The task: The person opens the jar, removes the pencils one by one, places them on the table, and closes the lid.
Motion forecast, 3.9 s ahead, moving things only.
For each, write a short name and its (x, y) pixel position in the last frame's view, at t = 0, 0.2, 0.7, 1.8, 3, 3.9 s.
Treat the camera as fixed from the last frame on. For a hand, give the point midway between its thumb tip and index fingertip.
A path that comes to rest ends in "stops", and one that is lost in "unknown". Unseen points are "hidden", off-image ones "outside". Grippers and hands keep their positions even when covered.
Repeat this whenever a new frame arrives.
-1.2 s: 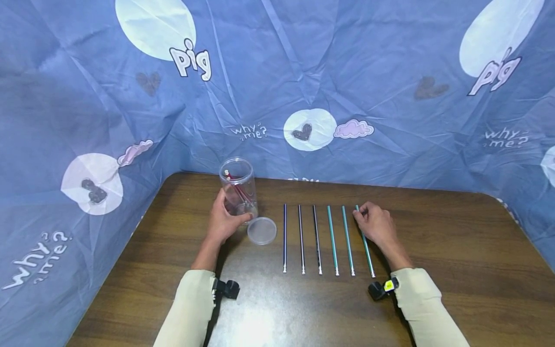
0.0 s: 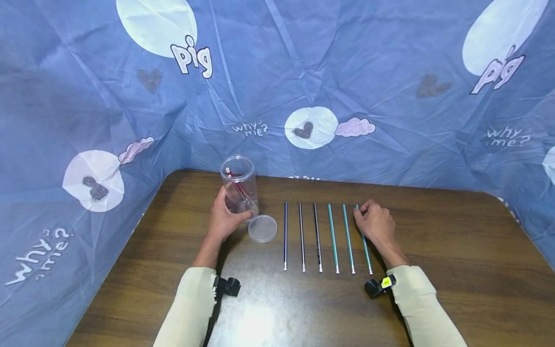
right hand: (353, 209) (354, 209) (356, 209) (358, 209) (358, 204) (286, 204)

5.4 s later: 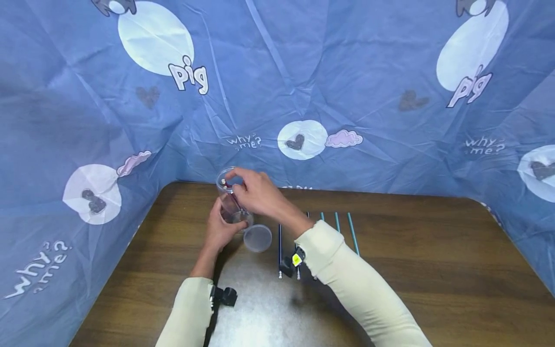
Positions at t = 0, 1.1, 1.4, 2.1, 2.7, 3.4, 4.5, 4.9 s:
red pencil: hidden hidden hidden hidden (236, 198) (238, 195) (238, 185) (240, 179)
right hand: (230, 182) (232, 183) (227, 189) (230, 189) (230, 188) (231, 180) (235, 163) (239, 156)

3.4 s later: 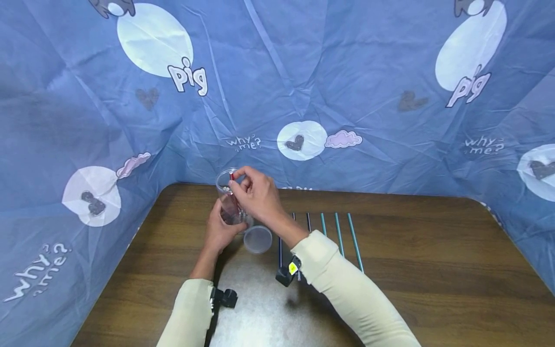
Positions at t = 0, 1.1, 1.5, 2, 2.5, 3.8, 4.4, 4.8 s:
red pencil: (238, 196) (238, 186) (239, 180) (248, 169) (267, 173) (316, 212) (344, 217) (364, 225)
right hand: (231, 181) (235, 164) (238, 157) (255, 147) (275, 152) (318, 184) (344, 185) (359, 190)

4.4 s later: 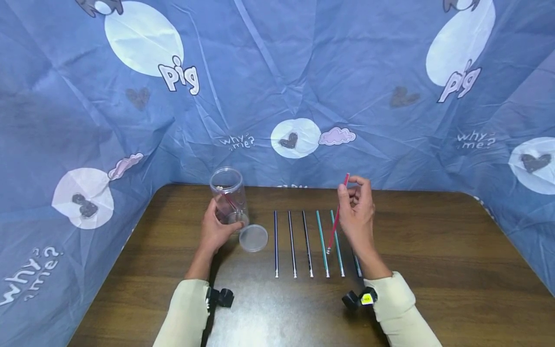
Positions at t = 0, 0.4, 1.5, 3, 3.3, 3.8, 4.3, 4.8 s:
red pencil: hidden (357, 221) (367, 235) (363, 239) (364, 239) (359, 244) stops
right hand: (338, 182) (353, 187) (355, 208) (354, 214) (355, 215) (350, 211) (324, 210) (302, 218)

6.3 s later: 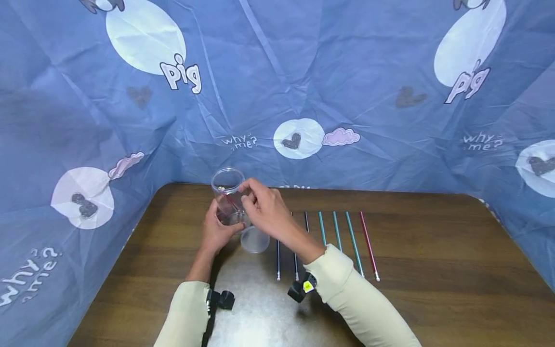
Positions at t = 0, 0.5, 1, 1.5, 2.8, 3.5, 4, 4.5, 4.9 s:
red pencil: hidden hidden hidden (231, 202) (234, 179) (234, 176) (237, 173) (243, 160) (247, 153)
right hand: (241, 193) (230, 187) (229, 196) (226, 194) (234, 164) (239, 159) (242, 156) (249, 142) (255, 134)

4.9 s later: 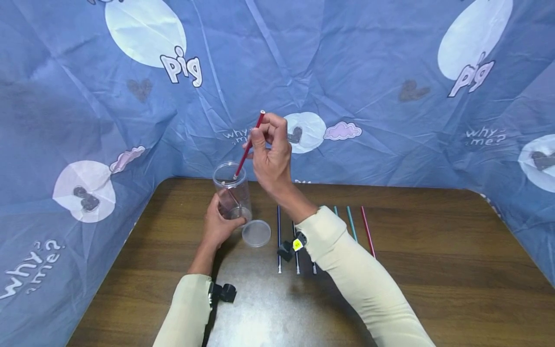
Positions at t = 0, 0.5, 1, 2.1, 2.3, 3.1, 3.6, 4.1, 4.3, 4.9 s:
red pencil: (248, 147) (270, 147) (287, 159) (304, 197) (306, 202) (329, 213) (336, 215) (366, 222) (375, 225) (386, 241)
right hand: (256, 128) (281, 125) (298, 136) (313, 170) (315, 175) (334, 182) (336, 183) (359, 189) (365, 193) (373, 212)

